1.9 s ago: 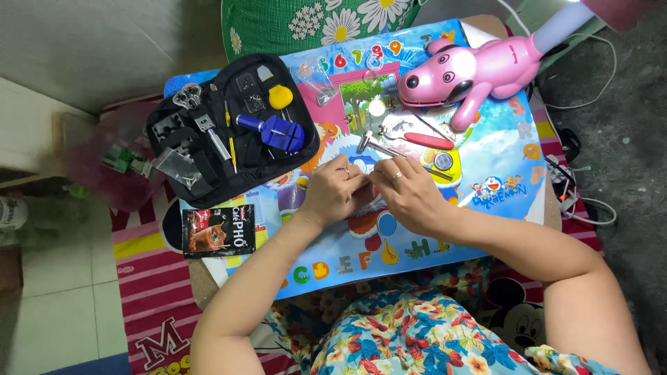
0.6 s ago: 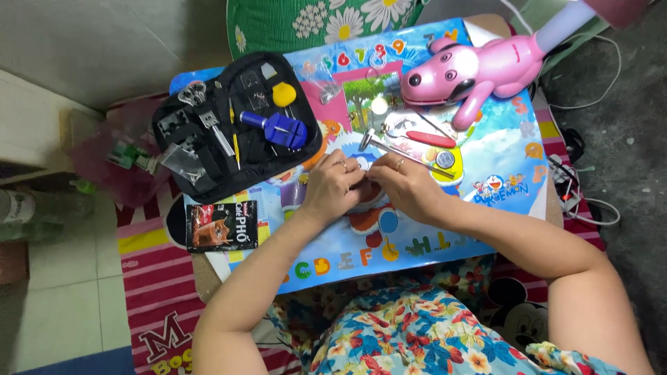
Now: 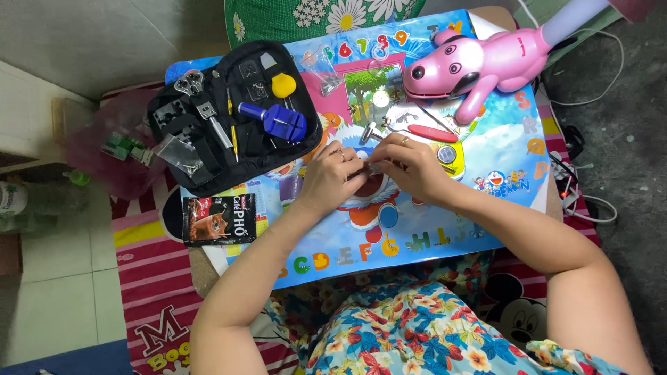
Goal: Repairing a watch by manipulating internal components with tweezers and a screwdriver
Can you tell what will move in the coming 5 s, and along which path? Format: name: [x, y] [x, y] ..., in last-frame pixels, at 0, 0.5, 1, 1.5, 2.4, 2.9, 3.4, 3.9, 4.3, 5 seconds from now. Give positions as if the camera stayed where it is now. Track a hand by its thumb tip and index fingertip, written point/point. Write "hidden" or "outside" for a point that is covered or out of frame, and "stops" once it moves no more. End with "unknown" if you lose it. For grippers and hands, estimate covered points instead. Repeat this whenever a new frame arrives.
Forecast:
right hand: [377, 161]/[368, 160] [396, 145]/[387, 147] [378, 164]/[376, 158] [378, 164]/[376, 155] [382, 159]/[383, 142] [379, 161]/[382, 146] [378, 167]/[382, 157] [378, 166]/[374, 166] [383, 161]/[376, 162] [377, 160]/[373, 163]

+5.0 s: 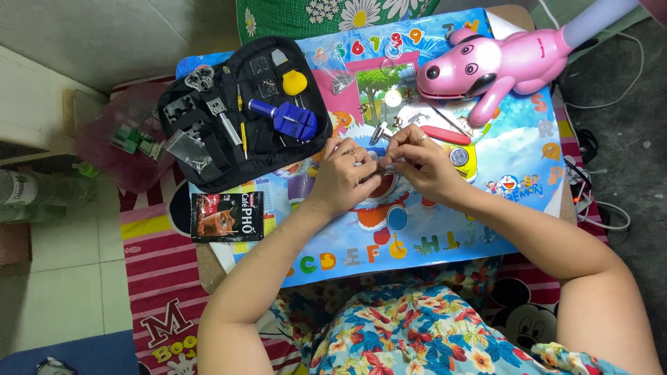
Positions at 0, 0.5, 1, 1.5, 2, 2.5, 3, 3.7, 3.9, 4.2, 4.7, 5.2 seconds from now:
small metal hammer: [416, 150] [416, 150] [416, 150] [416, 150] [416, 150] [416, 150] [416, 150] [415, 149] [416, 148] [419, 143] [425, 136] [415, 161]
right hand: [387, 161]/[384, 164] [390, 163]/[382, 165] [386, 163]/[381, 159] [384, 171]/[380, 168] [385, 168]/[383, 166] [383, 170]/[382, 169] [383, 169]/[378, 163] [415, 152]/[414, 149] [417, 147]/[416, 142] [421, 149]/[419, 143] [425, 140]/[424, 136] [416, 164]/[407, 158]

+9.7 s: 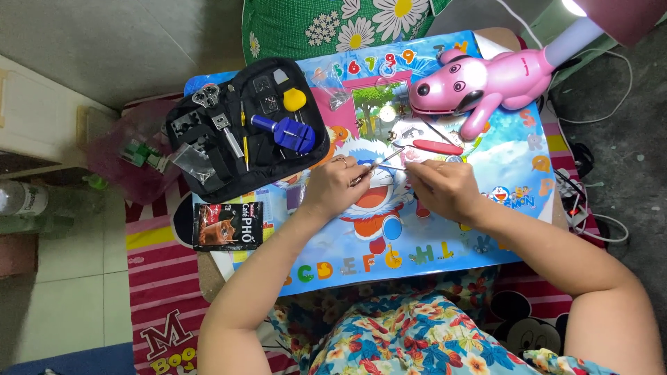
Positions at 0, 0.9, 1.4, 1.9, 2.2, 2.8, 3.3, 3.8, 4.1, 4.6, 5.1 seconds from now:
right hand: [410, 174]/[406, 168] [409, 170]/[405, 168] [414, 174]/[409, 168] [409, 175]/[406, 171] [410, 174]/[408, 170] [408, 173]/[405, 169] [410, 164]/[405, 159] [412, 163]/[408, 159] stops

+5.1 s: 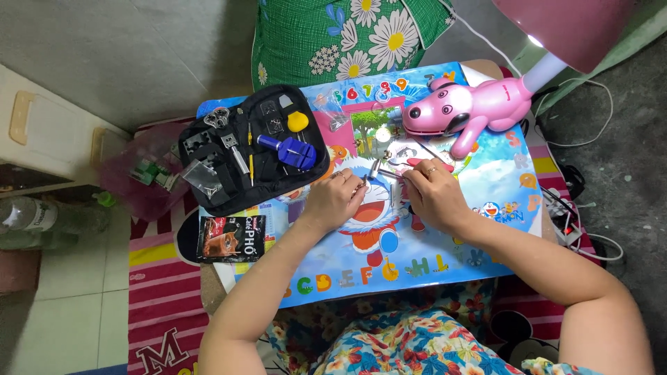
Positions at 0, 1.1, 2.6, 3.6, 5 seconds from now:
metal-band wristwatch: [359, 187] [374, 194] [375, 180] stops
left hand: [364, 189]/[358, 188] [361, 197]/[370, 194] [360, 190]/[359, 182] [354, 178]/[355, 170] [360, 187]/[362, 180]
right hand: [408, 177]/[405, 176] [382, 195]/[367, 187] [404, 172]/[399, 165] [392, 184]/[382, 165] [398, 189]/[392, 187]

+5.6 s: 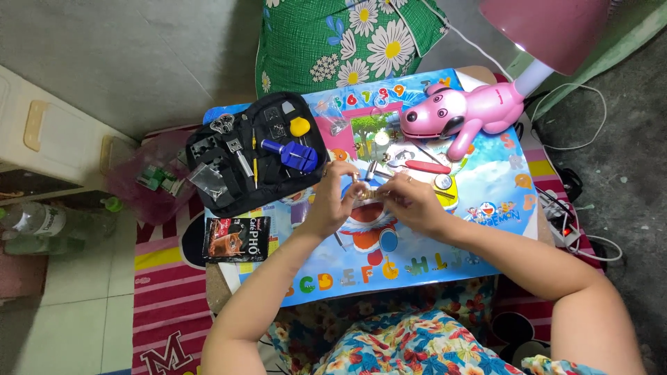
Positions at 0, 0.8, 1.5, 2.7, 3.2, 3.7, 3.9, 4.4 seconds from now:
metal-band wristwatch: [365, 192] [325, 197] [330, 202] [357, 211] [368, 207] stops
left hand: [363, 185]/[357, 178] [307, 153]/[326, 162] [328, 162]/[331, 174] [353, 188]/[346, 188] [377, 203]/[378, 200] [375, 207]/[371, 209] [375, 207]/[372, 210] [373, 197]/[372, 211]
right hand: [386, 197]/[380, 192] [357, 265]/[338, 243] [357, 251]/[343, 226] [372, 226]/[368, 216] [375, 211]/[374, 211] [378, 212]/[371, 204] [380, 212]/[371, 205] [381, 203]/[375, 198]

